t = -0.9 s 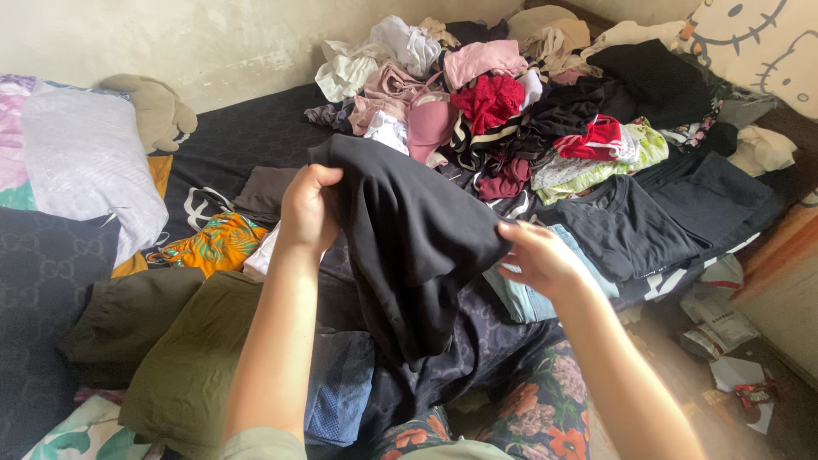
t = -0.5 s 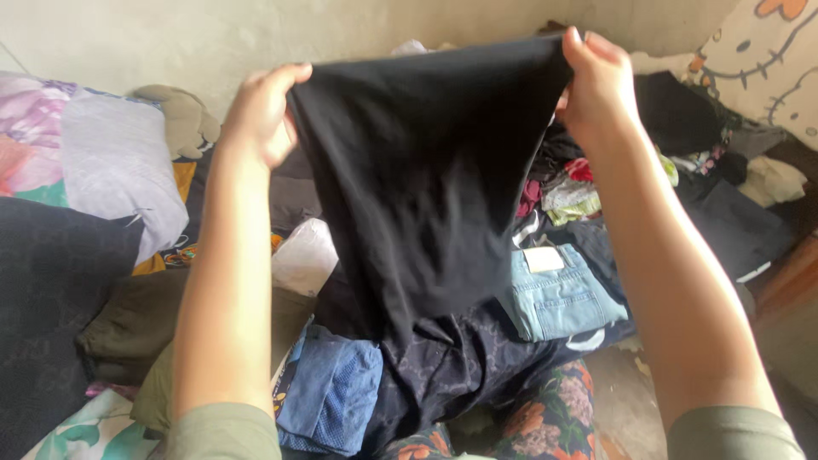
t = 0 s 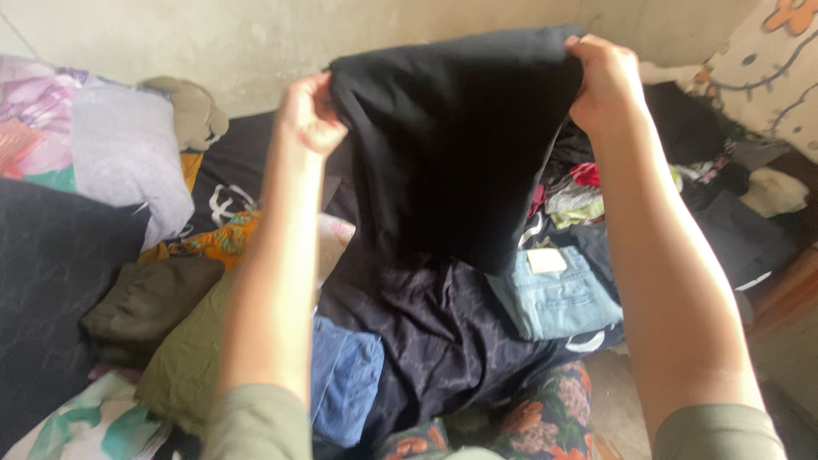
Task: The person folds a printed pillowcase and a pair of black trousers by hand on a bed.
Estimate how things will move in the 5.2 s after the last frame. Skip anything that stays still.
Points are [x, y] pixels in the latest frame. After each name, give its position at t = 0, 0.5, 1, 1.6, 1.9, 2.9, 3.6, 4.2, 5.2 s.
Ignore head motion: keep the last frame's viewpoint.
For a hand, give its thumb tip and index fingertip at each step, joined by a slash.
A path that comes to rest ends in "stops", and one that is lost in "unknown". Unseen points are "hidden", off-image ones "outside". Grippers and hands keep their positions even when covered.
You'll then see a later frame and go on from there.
black trousers: [450, 147] [453, 219] [464, 269] [460, 187] [447, 140] [433, 146] [441, 293] [456, 330] [439, 313]
left hand: [328, 73]/[344, 68] [343, 133]/[369, 134] [377, 252]/[393, 251] [344, 101]/[351, 104] [312, 38]/[324, 49] [324, 64]/[305, 53] [392, 378]/[391, 365] [378, 419]/[380, 401] [398, 289]/[377, 279]
right hand: [579, 36]/[573, 38] [540, 102]/[534, 109] [517, 187]/[526, 196] [581, 60]/[580, 64] [586, 26]/[589, 40] [547, 30]/[547, 19] [527, 362]/[532, 334] [583, 409]/[571, 377] [470, 264]/[472, 248]

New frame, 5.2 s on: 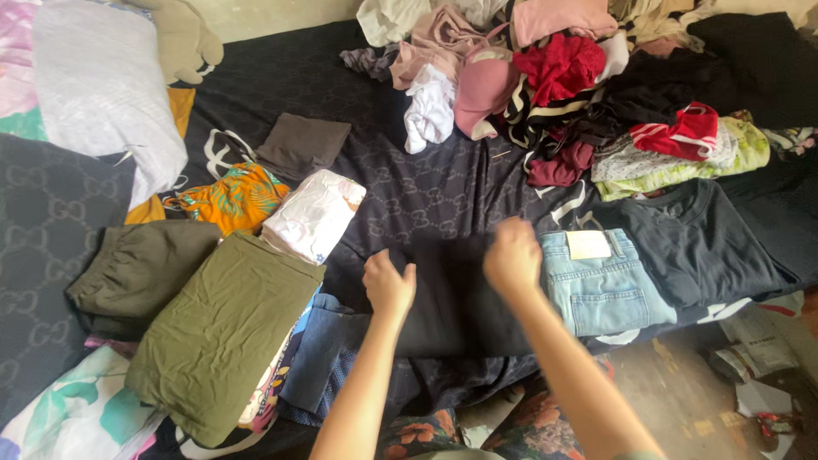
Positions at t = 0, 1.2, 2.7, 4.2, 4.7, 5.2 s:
black trousers: [458, 296] [453, 286] [254, 311] [245, 313] [222, 307] [222, 307]
left hand: [412, 265]/[389, 250] [404, 282]/[395, 283] [175, 385]/[188, 366] [210, 336]/[161, 338] [454, 293]/[435, 263] [454, 288]/[441, 262]
right hand: [499, 245]/[503, 226] [503, 302]/[533, 303] [280, 259]/[278, 258] [371, 306]/[371, 262] [471, 310]/[475, 287] [478, 292]/[479, 273]

